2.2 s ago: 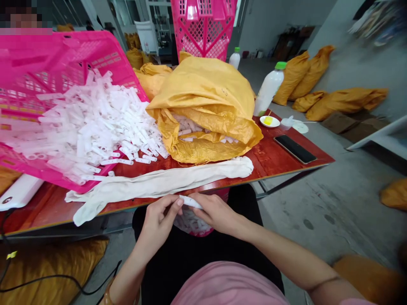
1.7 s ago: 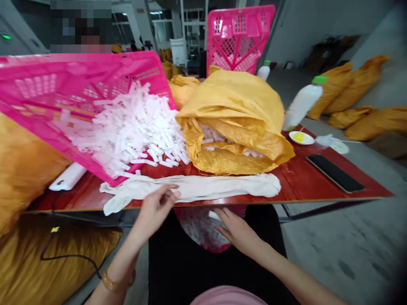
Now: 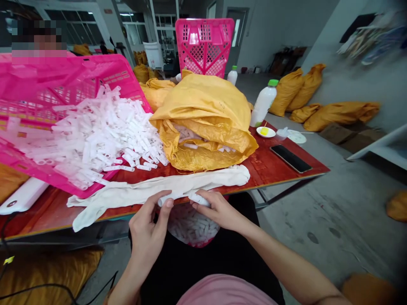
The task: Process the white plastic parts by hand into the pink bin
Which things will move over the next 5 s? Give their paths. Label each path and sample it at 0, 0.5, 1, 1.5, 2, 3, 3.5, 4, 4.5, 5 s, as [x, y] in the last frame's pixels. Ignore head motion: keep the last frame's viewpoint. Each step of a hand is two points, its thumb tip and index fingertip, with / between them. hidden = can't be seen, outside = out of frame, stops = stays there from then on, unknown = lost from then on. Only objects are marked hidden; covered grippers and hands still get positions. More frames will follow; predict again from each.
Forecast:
white plastic insert: [167, 198] [176, 205] hidden hidden hidden hidden hidden hidden hidden hidden
white plastic casing: [199, 199] [192, 206] [191, 207] [196, 210] [201, 219] [203, 232] [199, 215] hidden hidden hidden
white plastic insert: hidden hidden hidden hidden hidden hidden hidden [123, 176] [165, 192] [169, 194]
white plastic casing: hidden hidden hidden hidden hidden hidden hidden hidden [200, 176] [199, 207]
left hand: [175, 203]/[174, 195] [177, 203]/[179, 201] [177, 205]/[179, 201] [188, 207]/[187, 223] [190, 217]/[192, 218] [193, 225]/[194, 229] [138, 189]/[141, 183] [127, 177]/[125, 176] [171, 193]/[174, 187] [178, 195]/[177, 190]
right hand: [193, 205]/[192, 206] [191, 212]/[187, 208] [187, 216]/[186, 213] [196, 215]/[188, 208] [196, 215]/[196, 228] [195, 218]/[197, 226] [206, 227]/[199, 214] [193, 147]/[190, 148] [194, 180]/[195, 179] [192, 216]/[189, 211]

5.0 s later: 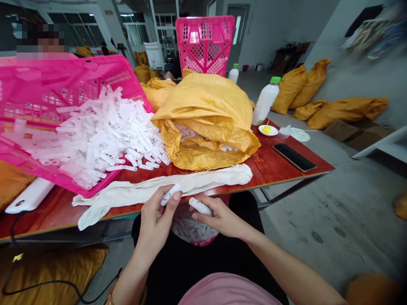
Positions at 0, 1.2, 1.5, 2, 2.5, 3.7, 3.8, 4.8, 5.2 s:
white plastic insert: [170, 194] [179, 205] [181, 204] hidden hidden hidden hidden hidden hidden
white plastic casing: [200, 207] [196, 212] [194, 210] [192, 206] [192, 205] [199, 225] [201, 230] [198, 223] [196, 219]
left hand: [179, 194]/[179, 190] [186, 202]/[187, 207] [184, 202]/[190, 192] [184, 206]/[187, 196] [186, 201]/[185, 214] [194, 223]/[191, 230] [196, 225]/[193, 232] [193, 227]/[193, 233] [199, 227]/[200, 231]
right hand: [193, 215]/[191, 210] [190, 216]/[192, 218] [189, 215]/[190, 215] [189, 215]/[193, 218] [193, 210]/[190, 208] [196, 219]/[197, 228] [196, 224]/[202, 230] [199, 234]/[197, 233] [197, 225]/[194, 221]

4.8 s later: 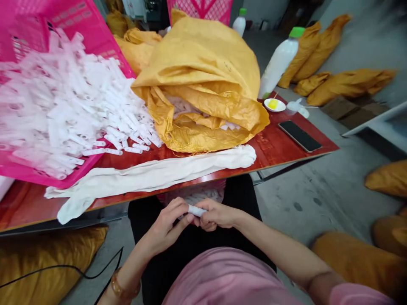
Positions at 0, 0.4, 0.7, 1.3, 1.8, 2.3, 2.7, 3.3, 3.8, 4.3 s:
white plastic insert: hidden hidden hidden [127, 170] [165, 189] [153, 187] [181, 193] hidden hidden hidden
white plastic casing: hidden hidden hidden hidden [218, 129] [216, 153] [202, 191] [190, 194] [190, 189] [202, 200]
left hand: [191, 216]/[191, 221] [198, 217]/[199, 219] [132, 157]/[135, 153] [134, 168]/[128, 168] [168, 192]/[166, 186] [165, 186]/[160, 181] [186, 193]/[189, 187] [180, 192]/[180, 204] [190, 182]/[182, 201] [192, 203]/[198, 206]
right hand: [197, 222]/[196, 220] [195, 210]/[192, 207] [209, 217]/[197, 200] [225, 127]/[218, 126] [220, 132]/[221, 128] [213, 158]/[214, 158] [195, 197]/[191, 194] [195, 198]/[189, 192] [202, 190]/[193, 179] [204, 216]/[201, 217]

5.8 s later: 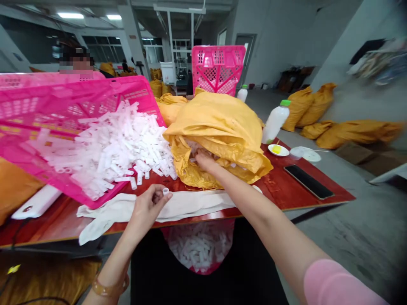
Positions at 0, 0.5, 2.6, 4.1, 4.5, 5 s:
white plastic insert: [165, 191] [190, 208] hidden hidden hidden hidden
left hand: [170, 192]/[165, 192] [189, 211]/[187, 203] [158, 196]/[153, 195] [199, 236]/[197, 252] [191, 226]/[188, 249] [139, 185]/[134, 190]
right hand: [195, 157]/[193, 157] [203, 219]/[207, 221] [198, 154]/[199, 151] [203, 253]/[199, 249] [206, 245]/[200, 236] [212, 168]/[210, 170]

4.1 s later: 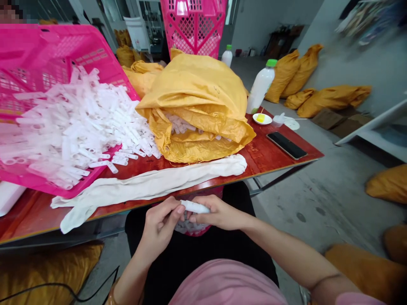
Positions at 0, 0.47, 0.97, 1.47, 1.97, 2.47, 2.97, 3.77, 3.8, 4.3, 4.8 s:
white plastic insert: hidden hidden [115, 166] [130, 183] [172, 193] hidden hidden hidden hidden hidden hidden
white plastic casing: hidden hidden hidden hidden [195, 189] [192, 201] [193, 203] [198, 202] [199, 201] hidden hidden
white plastic insert: hidden hidden hidden hidden hidden hidden hidden hidden hidden [139, 163] [145, 182]
left hand: [184, 205]/[184, 219] [176, 198]/[176, 218] [119, 168]/[115, 174] [127, 186]/[128, 181] [171, 197]/[171, 188] [179, 197]/[176, 197] [183, 199]/[182, 212] [158, 186]/[161, 186] [149, 178]/[151, 177] [145, 164]/[139, 169] [153, 181]/[154, 182]
right hand: [190, 219]/[187, 216] [195, 213]/[189, 206] [196, 142]/[194, 144] unknown

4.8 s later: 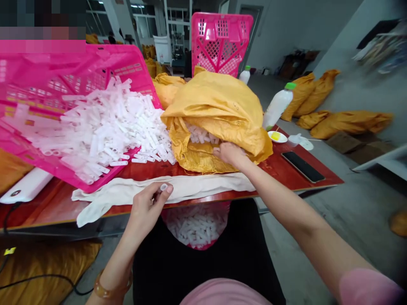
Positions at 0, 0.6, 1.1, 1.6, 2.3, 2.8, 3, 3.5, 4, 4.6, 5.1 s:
white plastic insert: [163, 187] [192, 210] hidden hidden hidden hidden hidden hidden hidden hidden hidden
white plastic casing: [217, 151] [207, 210] [205, 211] [208, 214] hidden hidden hidden hidden hidden hidden hidden
white plastic insert: hidden hidden hidden hidden hidden [147, 170] [146, 168] [197, 201] [198, 210] hidden hidden
white plastic casing: hidden hidden hidden hidden hidden hidden [231, 157] [217, 208] [211, 214] [209, 212] [206, 224]
left hand: [171, 188]/[170, 188] [201, 209]/[199, 205] [196, 207]/[195, 218] [202, 215]/[203, 229] [144, 164]/[142, 164] [147, 171]/[149, 162] [147, 170]/[147, 169] [197, 204]/[194, 197] [204, 208]/[200, 201] [204, 206]/[200, 224] [204, 228]/[203, 231]
right hand: [213, 154]/[217, 154] [209, 215]/[202, 210] [206, 218]/[199, 211] [206, 222]/[200, 216] [223, 192]/[216, 191] [229, 155]/[233, 154] [234, 161]/[237, 157] [211, 213]/[208, 211] [210, 219]/[204, 215] [210, 217]/[204, 211] [210, 224]/[205, 229]

